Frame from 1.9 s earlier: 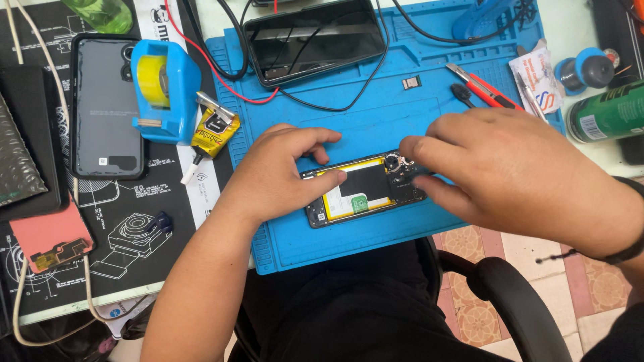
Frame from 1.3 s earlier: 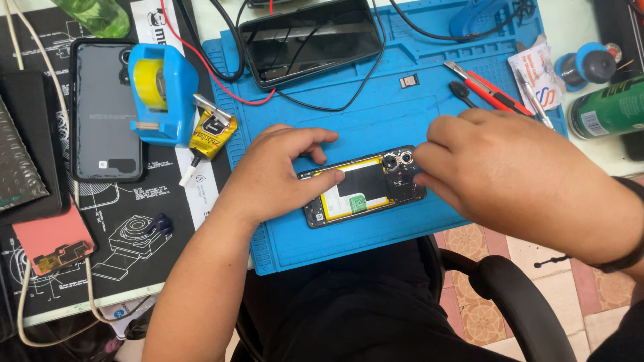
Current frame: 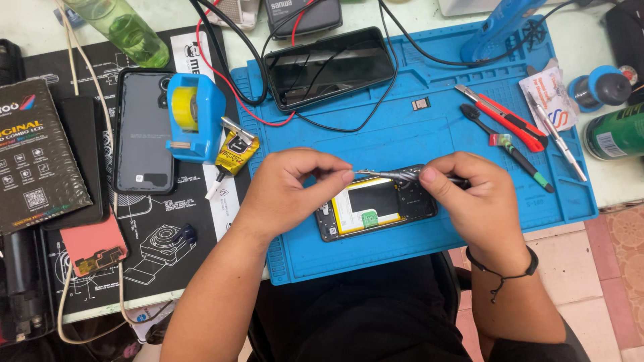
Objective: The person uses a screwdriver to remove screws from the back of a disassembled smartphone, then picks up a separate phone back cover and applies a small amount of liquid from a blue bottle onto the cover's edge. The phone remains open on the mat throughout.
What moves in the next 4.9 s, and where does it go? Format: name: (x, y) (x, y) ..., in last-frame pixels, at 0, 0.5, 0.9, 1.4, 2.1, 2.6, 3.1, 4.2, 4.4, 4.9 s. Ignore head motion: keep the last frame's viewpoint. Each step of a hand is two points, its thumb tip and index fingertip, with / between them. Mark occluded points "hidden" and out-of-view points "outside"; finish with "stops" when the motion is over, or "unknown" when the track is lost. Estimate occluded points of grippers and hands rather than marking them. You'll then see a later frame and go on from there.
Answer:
silver precision screwdriver: (413, 176) (415, 183) (482, 189) (468, 187) (443, 186) (443, 188) (455, 185) (407, 178) (406, 180) (409, 185)
left hand: (348, 181)/(349, 171) (354, 195)/(354, 181) (348, 205)/(342, 138) (339, 216)/(352, 157) (337, 214)/(349, 160) (341, 214)/(350, 162) (345, 212)/(349, 161) (347, 187)/(344, 180) (351, 192)/(349, 177) (345, 186)/(344, 176)
right hand: (424, 175)/(424, 177) (418, 186)/(423, 180) (497, 193)/(498, 175) (481, 192)/(486, 179) (450, 193)/(448, 164) (452, 194)/(469, 173) (459, 196)/(495, 189) (407, 187)/(416, 172) (409, 188)/(416, 174) (413, 192)/(421, 180)

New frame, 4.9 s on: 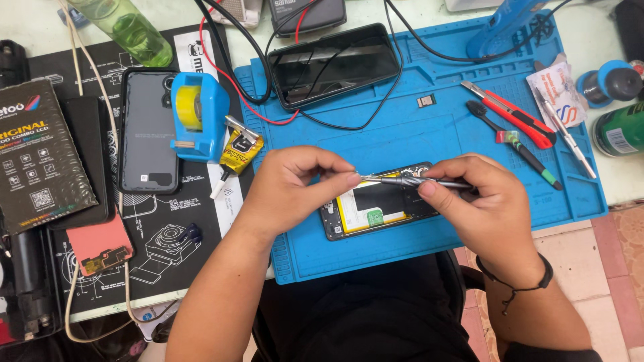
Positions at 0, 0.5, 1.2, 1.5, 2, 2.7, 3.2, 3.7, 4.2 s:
silver precision screwdriver: (417, 182) (422, 182) (420, 186) (435, 188) (477, 201) (440, 193) (441, 190) (444, 188) (438, 191)
left hand: (353, 183)/(352, 173) (357, 190)/(356, 180) (358, 195)/(356, 184) (363, 198)/(361, 163) (345, 207)/(354, 170) stops
right hand: (421, 189)/(429, 176) (430, 188)/(436, 177) (429, 189)/(443, 180) (440, 198)/(451, 177) (489, 208)/(497, 201) (451, 208)/(462, 188) (450, 198)/(462, 184) (453, 195)/(468, 182) (449, 198)/(448, 173)

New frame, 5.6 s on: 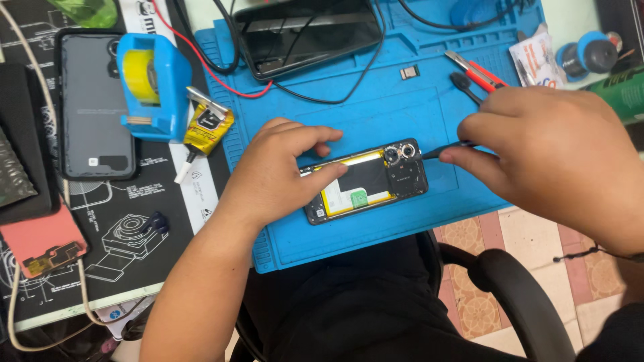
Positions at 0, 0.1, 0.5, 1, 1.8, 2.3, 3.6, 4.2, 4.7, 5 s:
silver precision screwdriver: (449, 151) (447, 143) (409, 145) (414, 147) (405, 151) (398, 156) (418, 168) (459, 138) stops
left hand: (340, 173)/(338, 139) (346, 168)/(342, 137) (354, 165)/(348, 151) (348, 158)/(335, 148) (345, 161)/(330, 154) (346, 164)/(330, 158) (365, 181)/(365, 166) (358, 176)/(348, 166) (347, 168)/(346, 162) (347, 169)/(344, 164)
right hand: (452, 160)/(481, 143) (453, 155)/(471, 130) (416, 158)/(429, 139) (423, 151)/(434, 138) (410, 155)/(427, 143) (397, 168)/(423, 153) (433, 167)/(433, 162) (464, 145)/(472, 144) (362, 163)/(365, 125) (360, 162)/(364, 125)

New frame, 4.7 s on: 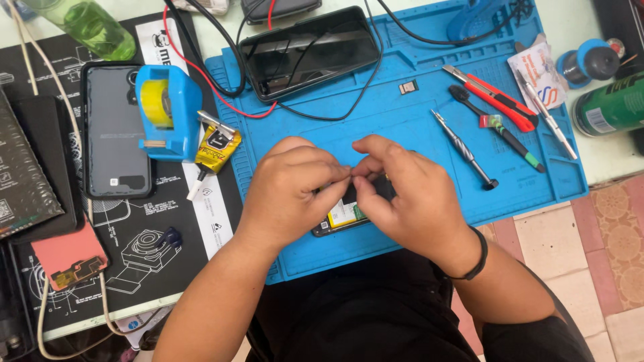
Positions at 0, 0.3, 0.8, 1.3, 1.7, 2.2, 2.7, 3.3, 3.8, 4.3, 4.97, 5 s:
silver precision screwdriver: (464, 150) (464, 150) (464, 150) (464, 150) (464, 150) (464, 150) (464, 150) (464, 150) (464, 159) (423, 186) (415, 192) (415, 192)
left hand: (347, 183)/(344, 177) (347, 184)/(343, 180) (348, 188)/(345, 184) (354, 184)/(353, 177) (359, 187)/(354, 179) (350, 182)/(343, 179) (347, 185)/(339, 183) (351, 175)/(350, 168) (351, 180)/(344, 176) (354, 183)/(345, 179) (349, 186)/(342, 183) (349, 187)/(343, 183)
right hand: (360, 178)/(361, 143) (359, 178)/(360, 143) (360, 180)/(362, 167) (439, 203)/(432, 199) (447, 196)/(453, 160) (362, 178)/(363, 134) (359, 178)/(356, 141) (410, 274)/(390, 244) (479, 170)/(481, 167) (452, 188)/(452, 183) (442, 198)/(445, 188) (442, 201)/(445, 189)

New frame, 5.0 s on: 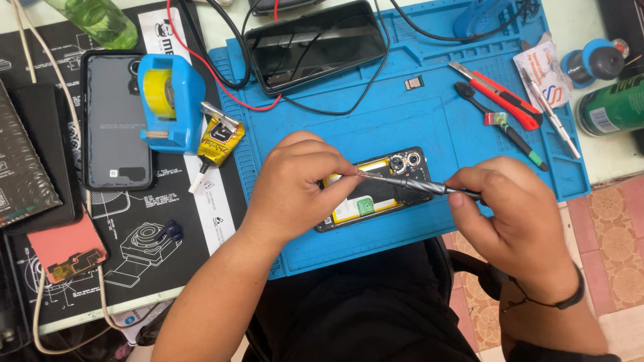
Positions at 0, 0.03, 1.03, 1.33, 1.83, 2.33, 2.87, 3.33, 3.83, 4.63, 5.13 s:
silver precision screwdriver: (425, 186) (425, 186) (420, 183) (414, 183) (403, 187) (491, 183) (488, 177) (480, 175) (460, 182) stops
left hand: (358, 180)/(351, 176) (358, 181)/(351, 176) (356, 171)/(341, 172) (353, 174)/(342, 173) (352, 177)/(344, 177) (359, 186)/(346, 156) (362, 194)/(355, 165) (363, 194)/(356, 165) (364, 196)/(354, 167) (363, 196)/(353, 166) (368, 193)/(354, 165)
right hand: (452, 193)/(455, 183) (452, 195)/(456, 183) (449, 186)/(463, 191) (440, 187)/(453, 188) (416, 198)/(453, 203) (509, 185)/(520, 174) (505, 176)/(522, 169) (500, 178)/(516, 170) (469, 195)/(466, 167) (477, 192)/(515, 180) (479, 190)/(509, 178)

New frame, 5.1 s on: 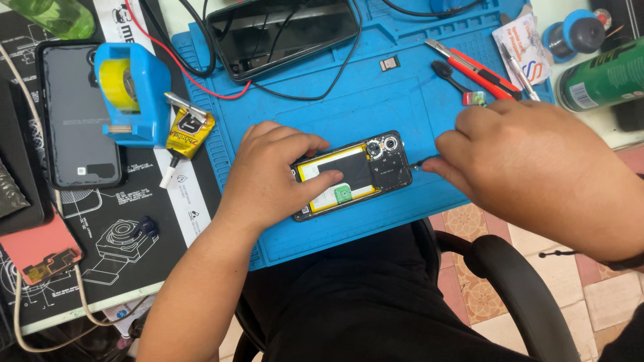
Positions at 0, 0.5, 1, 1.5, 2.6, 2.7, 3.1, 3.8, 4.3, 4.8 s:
silver precision screwdriver: (425, 163) (419, 154) (394, 160) (398, 157) (447, 177) (447, 183) (426, 185) (424, 167) (407, 174) (403, 176)
left hand: (338, 179)/(323, 152) (344, 184)/(339, 155) (332, 168)/(331, 155) (333, 171)/(329, 163) (333, 193)/(330, 145) (332, 195)/(330, 146) (332, 195)/(333, 149) (336, 189)/(335, 154) (344, 192)/(341, 177) (343, 192)/(334, 181)
right hand: (444, 172)/(472, 159) (423, 155)/(446, 143) (394, 160)/(410, 159) (406, 157)/(419, 162) (448, 186)/(471, 168) (449, 190)/(474, 173) (434, 200)/(456, 181) (440, 171)/(457, 155) (420, 172)/(428, 171) (416, 174)/(420, 174)

